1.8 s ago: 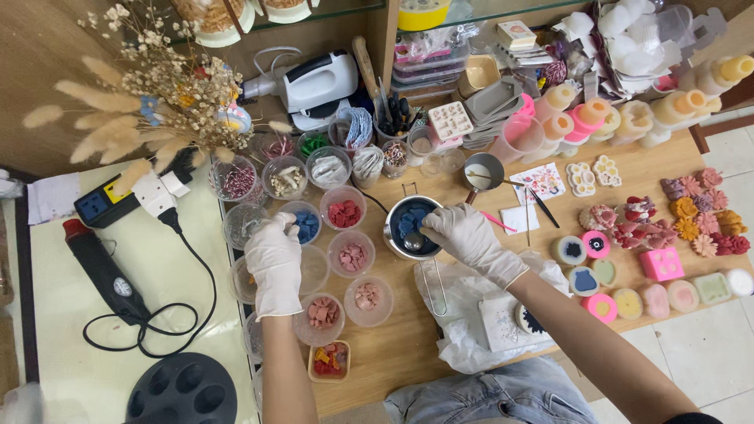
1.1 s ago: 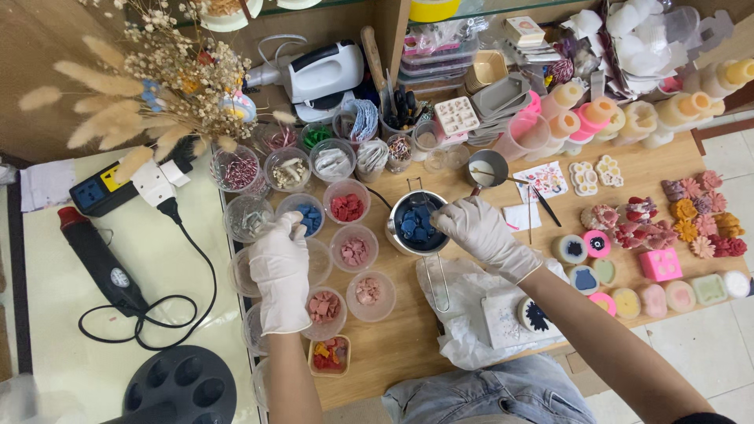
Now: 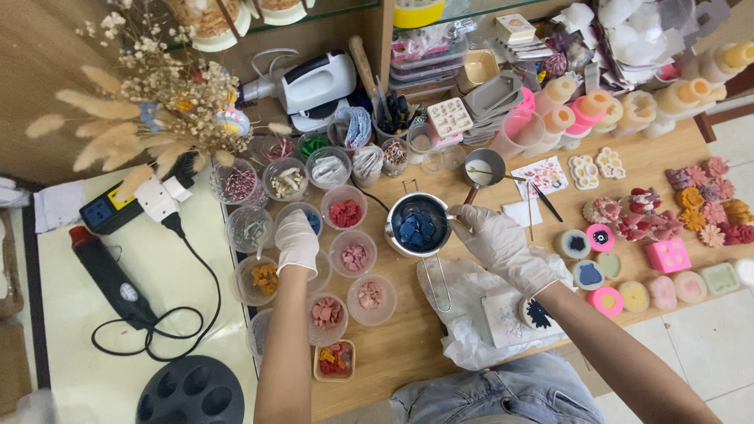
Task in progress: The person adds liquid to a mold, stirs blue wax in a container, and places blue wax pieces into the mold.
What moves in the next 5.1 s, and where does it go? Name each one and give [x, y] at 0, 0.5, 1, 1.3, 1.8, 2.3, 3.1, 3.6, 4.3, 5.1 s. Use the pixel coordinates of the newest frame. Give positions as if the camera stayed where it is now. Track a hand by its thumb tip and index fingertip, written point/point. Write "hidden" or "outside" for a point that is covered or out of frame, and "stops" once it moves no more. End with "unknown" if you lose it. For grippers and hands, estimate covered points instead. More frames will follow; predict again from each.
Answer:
left hand: [306, 226]/[303, 221] [302, 224]/[299, 218] [308, 226]/[295, 221] [332, 250]/[312, 229] [396, 277]/[370, 264] [420, 289]/[390, 279] [489, 318]/[464, 297] [507, 347]/[478, 311] [527, 339]/[486, 281] [535, 336]/[485, 283]
right hand: [452, 225]/[453, 214] [491, 224]/[490, 210] [514, 254]/[508, 241] [541, 263]/[538, 253] [596, 267]/[596, 261] [620, 292]/[616, 284] [618, 337]/[609, 320] [606, 319]/[596, 302] [511, 222]/[504, 212] [467, 211]/[473, 208]

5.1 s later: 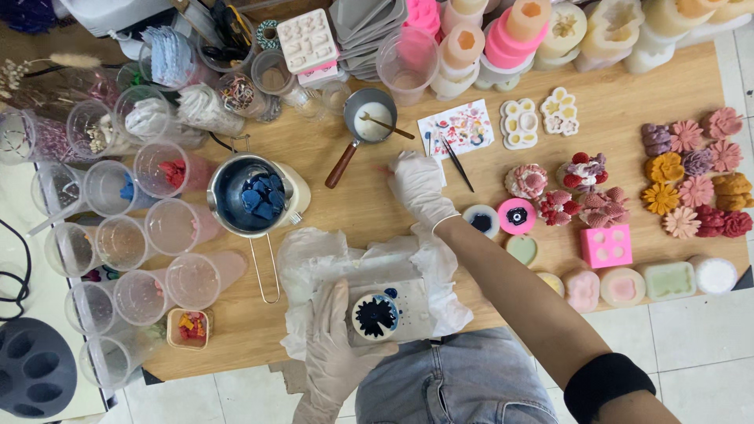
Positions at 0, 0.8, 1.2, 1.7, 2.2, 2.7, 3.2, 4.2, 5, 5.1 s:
small pink spatula: hidden [421, 181] [396, 236] [406, 352] [391, 358] [388, 354] [389, 352] [392, 349] [410, 329] [413, 316]
left hand: [395, 350]/[339, 287] [395, 334]/[340, 282] [392, 334]/[340, 277] [391, 342]/[343, 285] [392, 345]/[347, 287] [391, 342]/[346, 285] [392, 343]/[347, 286] stops
right hand: [393, 173]/[400, 171] [431, 192]/[429, 178] [426, 242]/[410, 229] [417, 355]/[416, 351] [404, 362]/[403, 359] [399, 357]/[401, 358] [400, 355]/[401, 354] [405, 351]/[402, 347] [415, 333]/[418, 327] [421, 319]/[425, 316]

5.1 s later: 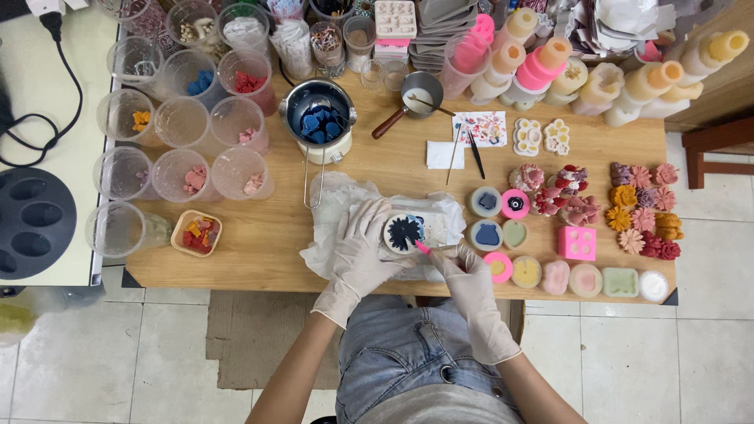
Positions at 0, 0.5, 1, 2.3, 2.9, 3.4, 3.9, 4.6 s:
small pink spatula: [428, 251] [426, 259] [434, 259] [354, 103] [359, 120] [350, 125] [409, 141] [422, 249]
left hand: [413, 265]/[386, 202] [414, 265]/[387, 202] [415, 262]/[388, 202] [322, 176]/[288, 138] [322, 179]/[296, 145] [322, 177]/[304, 158] [320, 177]/[297, 140] [363, 243]/[344, 201]
right hand: [434, 255]/[436, 257] [432, 268]/[436, 257] [432, 265]/[437, 262] [357, 101]/[366, 111] [362, 117]/[374, 119] [371, 129]/[351, 116] [421, 154]/[420, 141] [429, 260]/[432, 253]

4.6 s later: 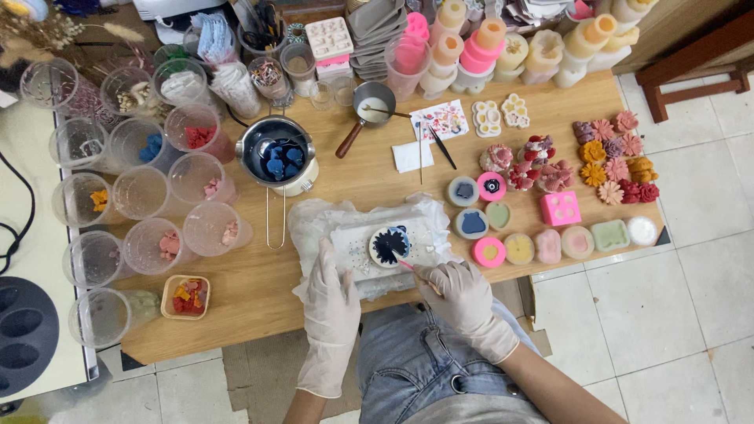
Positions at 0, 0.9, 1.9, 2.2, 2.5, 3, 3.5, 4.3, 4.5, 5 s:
small pink spatula: [410, 267] [416, 269] [417, 260] [416, 258] [418, 257] [415, 251] [413, 245] [416, 250] [416, 251] [415, 244]
right hand: [420, 277]/[421, 270] [422, 279]/[423, 270] [426, 272]/[427, 263] [424, 269]/[426, 262] [422, 266]/[430, 262] [418, 261]/[424, 255] [421, 258]/[421, 248] [426, 257]/[427, 252] [424, 259]/[425, 251] [421, 251]/[423, 243]

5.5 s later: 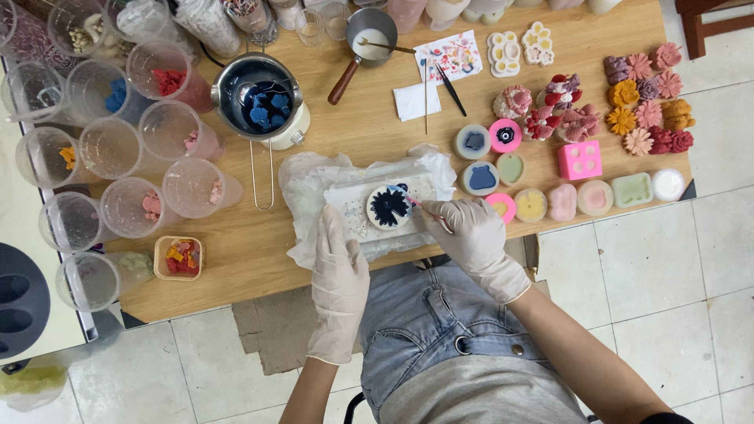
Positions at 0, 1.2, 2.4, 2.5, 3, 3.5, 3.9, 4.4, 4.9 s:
small pink spatula: [419, 206] [423, 179] [316, 94] [314, 89] [316, 97] [393, 144] [393, 173] stops
left hand: [352, 243]/[326, 207] [351, 243]/[326, 207] [285, 165]/[250, 135] [284, 166]/[250, 138] [283, 165]/[250, 135] [281, 167]/[237, 132] [346, 244]/[330, 196] [365, 250]/[347, 201] [362, 251]/[346, 200]
right hand: [427, 216]/[429, 207] [438, 181]/[434, 175] [335, 100]/[334, 93] [336, 96]/[324, 89] [315, 88]/[333, 92] [405, 146]/[400, 137] [417, 166]/[401, 161] [423, 178]/[397, 168] [424, 170]/[403, 167]

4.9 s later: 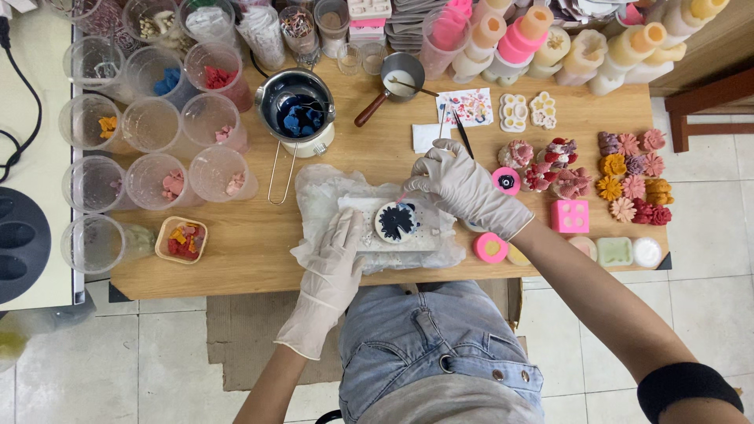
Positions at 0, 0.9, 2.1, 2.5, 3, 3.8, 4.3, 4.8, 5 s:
small pink spatula: [403, 197] [409, 199] [409, 198] [402, 192] [408, 198] [412, 202] [414, 202] stops
right hand: [428, 196]/[409, 191] [433, 200]/[415, 195] [435, 202]/[417, 192] [421, 195]/[406, 186] [425, 200]/[412, 191] [428, 203]/[420, 194] [426, 199]/[422, 191] [427, 204]/[422, 197] [432, 207]/[429, 200]

